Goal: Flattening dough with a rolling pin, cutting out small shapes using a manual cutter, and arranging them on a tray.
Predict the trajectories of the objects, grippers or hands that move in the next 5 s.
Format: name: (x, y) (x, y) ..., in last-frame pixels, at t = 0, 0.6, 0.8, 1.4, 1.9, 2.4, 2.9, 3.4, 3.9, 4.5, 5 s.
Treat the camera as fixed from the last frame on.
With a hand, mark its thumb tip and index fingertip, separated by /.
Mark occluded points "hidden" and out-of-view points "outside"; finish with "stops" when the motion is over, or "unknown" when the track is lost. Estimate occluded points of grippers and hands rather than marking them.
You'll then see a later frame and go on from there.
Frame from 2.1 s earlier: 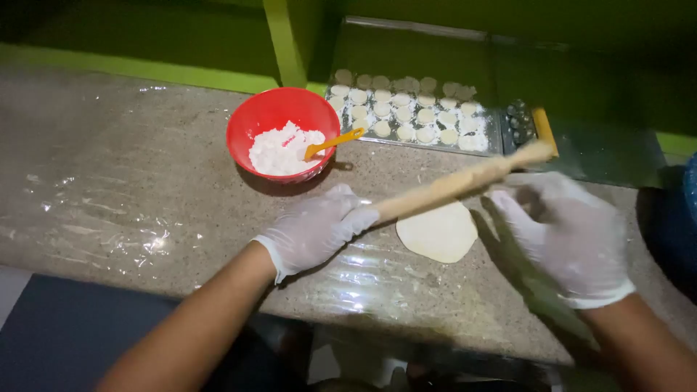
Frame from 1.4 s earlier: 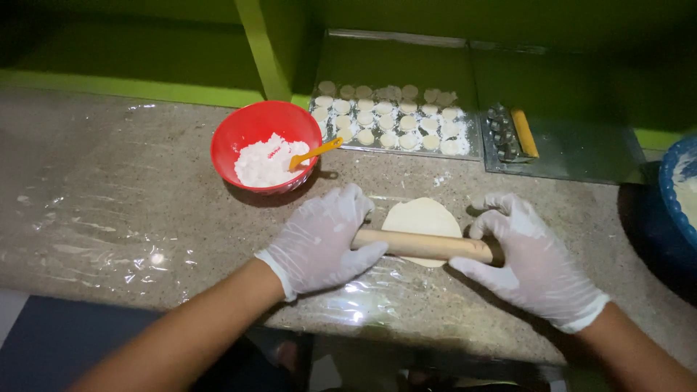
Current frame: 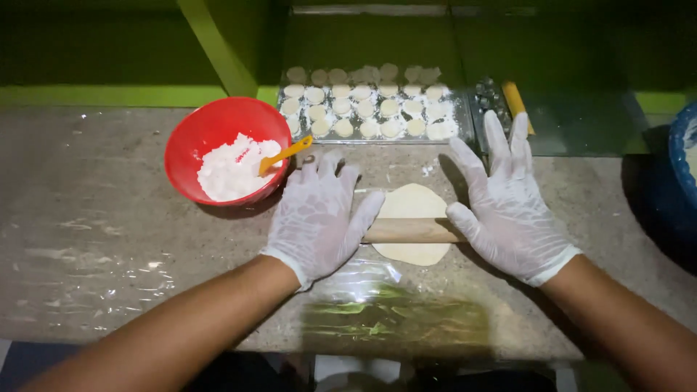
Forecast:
wooden rolling pin: (412, 231) (412, 222) (412, 222) (412, 236) (415, 263) (421, 285) (412, 228) (412, 251) (409, 218) (417, 287) (412, 234)
left hand: (377, 195)/(351, 180) (382, 180)/(353, 166) (380, 184)/(348, 174) (381, 212)/(351, 174) (377, 261)/(344, 201) (379, 306)/(345, 234) (376, 191)/(344, 154) (373, 235)/(343, 187) (370, 175)/(342, 135) (374, 311)/(354, 246) (373, 207)/(347, 161)
right hand: (446, 205)/(454, 141) (441, 185)/(455, 121) (445, 185)/(456, 117) (451, 216)/(464, 142) (455, 276)/(473, 189) (470, 310)/(479, 230) (449, 177)/(465, 122) (444, 242)/(462, 162) (438, 167)/(464, 107) (470, 340)/(482, 232) (449, 192)/(463, 132)

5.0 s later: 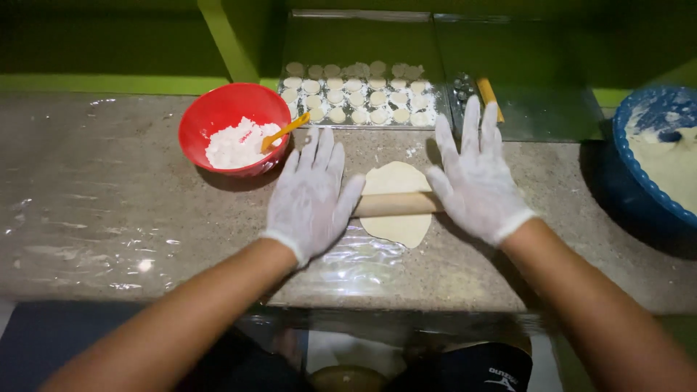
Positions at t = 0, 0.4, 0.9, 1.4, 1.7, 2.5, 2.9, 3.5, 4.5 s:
wooden rolling pin: (396, 204) (393, 179) (399, 219) (400, 230) (397, 193) (392, 161) (395, 159) (398, 177) (396, 256)
left hand: (362, 177)/(340, 141) (359, 136)/(338, 104) (364, 204)/(338, 168) (375, 239)/(344, 183) (370, 165)/(336, 129) (375, 111)/(341, 64) (382, 99)/(345, 50) (374, 142)/(341, 100) (347, 286)/(355, 245)
right hand: (428, 165)/(440, 115) (419, 117)/(443, 70) (426, 205)/(452, 139) (448, 224)/(457, 166) (423, 148)/(447, 99) (422, 85)/(465, 42) (428, 79)/(472, 44) (432, 120)/(464, 78) (444, 303)/(463, 231)

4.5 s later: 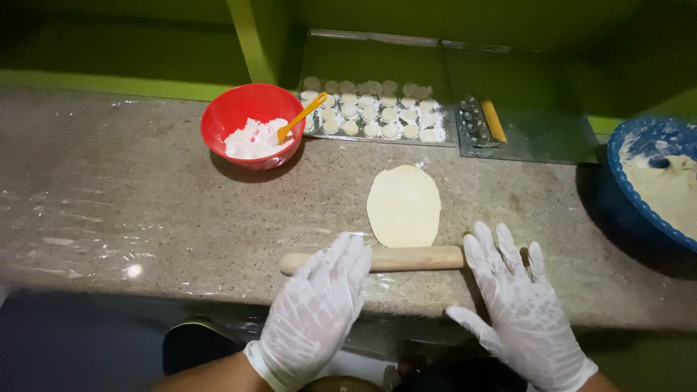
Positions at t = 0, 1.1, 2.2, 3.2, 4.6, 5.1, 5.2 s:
wooden rolling pin: (407, 259) (519, 80) (504, 86) stops
flat sheet of dough: (404, 208) (404, 208) (404, 208) (401, 201) (429, 189) (508, 131) (504, 134)
left hand: (358, 288)/(367, 248) (367, 261)/(348, 214) (362, 263)/(351, 219) (362, 265)/(356, 221) (364, 267)/(364, 226) (365, 257)/(351, 213) (380, 256)/(376, 208)
right hand: (448, 310)/(470, 239) (530, 113)/(545, 115) (421, 199)/(438, 185) (390, 232)/(395, 231) (444, 174)/(442, 176) (511, 95)/(516, 108) (513, 90)/(516, 107)

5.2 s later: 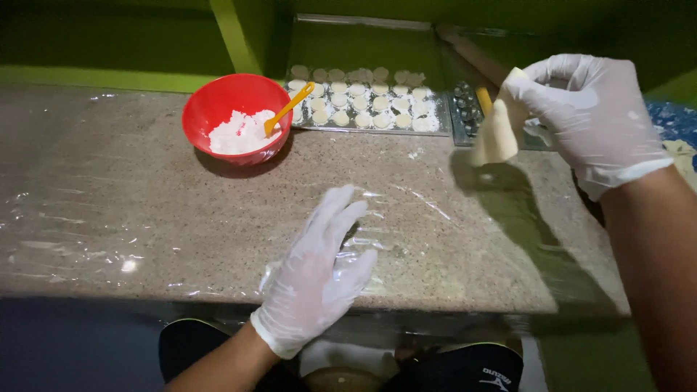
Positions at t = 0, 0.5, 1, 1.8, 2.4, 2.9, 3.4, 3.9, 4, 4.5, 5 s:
flat sheet of dough: (498, 125) (433, 227) (412, 224) (422, 234) (442, 227) (426, 242) (384, 238) (384, 238) (384, 238) (384, 238) (447, 157)
metal dough cutter with yellow handle: (473, 108) (473, 108) (473, 108) (473, 108) (477, 107) (503, 81) (506, 162) (490, 168) stops
left hand: (371, 255)/(366, 206) (398, 221)/(415, 222) (399, 198)/(403, 182) (422, 273)/(426, 209) (451, 241)/(458, 194) (446, 226)/(462, 184) (361, 151)/(408, 140) (376, 216)/(366, 199) (379, 217)/(369, 202) (385, 213)/(377, 211) (432, 162)/(426, 152)
right hand: (507, 78)/(510, 97) (466, 184)/(457, 196) (442, 194)/(437, 196) (451, 186)/(439, 165) (485, 110)/(498, 100) (505, 89)/(511, 89) (517, 166)/(513, 149) (498, 167)/(494, 155) stops

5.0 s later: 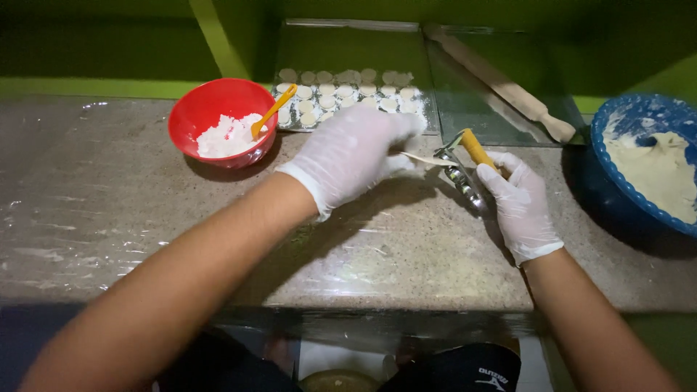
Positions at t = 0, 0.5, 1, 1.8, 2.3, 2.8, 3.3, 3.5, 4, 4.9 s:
flat sheet of dough: (425, 159) (396, 210) (399, 212) (403, 211) (414, 201) (391, 225) (402, 219) stops
metal dough cutter with yellow handle: (473, 170) (479, 165) (479, 165) (480, 188) (491, 198) stops
left hand: (409, 164)/(404, 154) (373, 236)/(364, 233) (384, 240)/(376, 244) (387, 225)/(375, 216) (401, 194)/(395, 193) (380, 268)/(371, 246) (396, 252)/(403, 197) (402, 243)/(405, 188) (397, 245)/(406, 194) (402, 246)/(397, 191)
right hand: (479, 164)/(480, 153) (492, 162)/(491, 153) (485, 163)/(491, 149) (477, 185)/(503, 162) (427, 222)/(430, 214) (398, 284)/(409, 217) (400, 301)/(403, 223) (407, 302)/(408, 223) (405, 304)/(404, 218) (410, 292)/(412, 218)

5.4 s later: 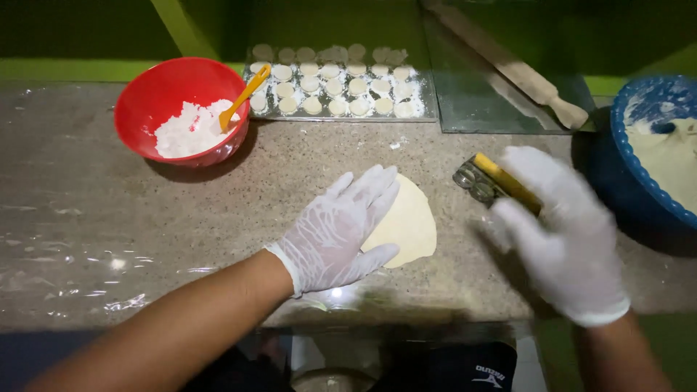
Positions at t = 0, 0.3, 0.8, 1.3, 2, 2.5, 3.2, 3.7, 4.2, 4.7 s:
metal dough cutter with yellow handle: (495, 185) (495, 194) (494, 187) (473, 191) (451, 214) (453, 195) (456, 179) (452, 191) (446, 196) (451, 192)
left hand: (393, 250)/(395, 186) (393, 243)/(389, 185) (383, 235)/(379, 183) (384, 226)/(375, 177) (391, 241)/(394, 216) (391, 237)/(396, 216) (366, 249)/(366, 207) (424, 214)/(422, 192) (415, 223)/(416, 200) (430, 201)/(432, 190)
right hand: (503, 206)/(508, 155) (517, 186)/(516, 169) (514, 188)/(516, 179) (501, 197)/(492, 143) (473, 221)/(449, 199) (455, 191)/(454, 175) (461, 172)/(461, 166) (450, 188)/(457, 179) (444, 196)/(452, 185) (444, 198)/(452, 186)

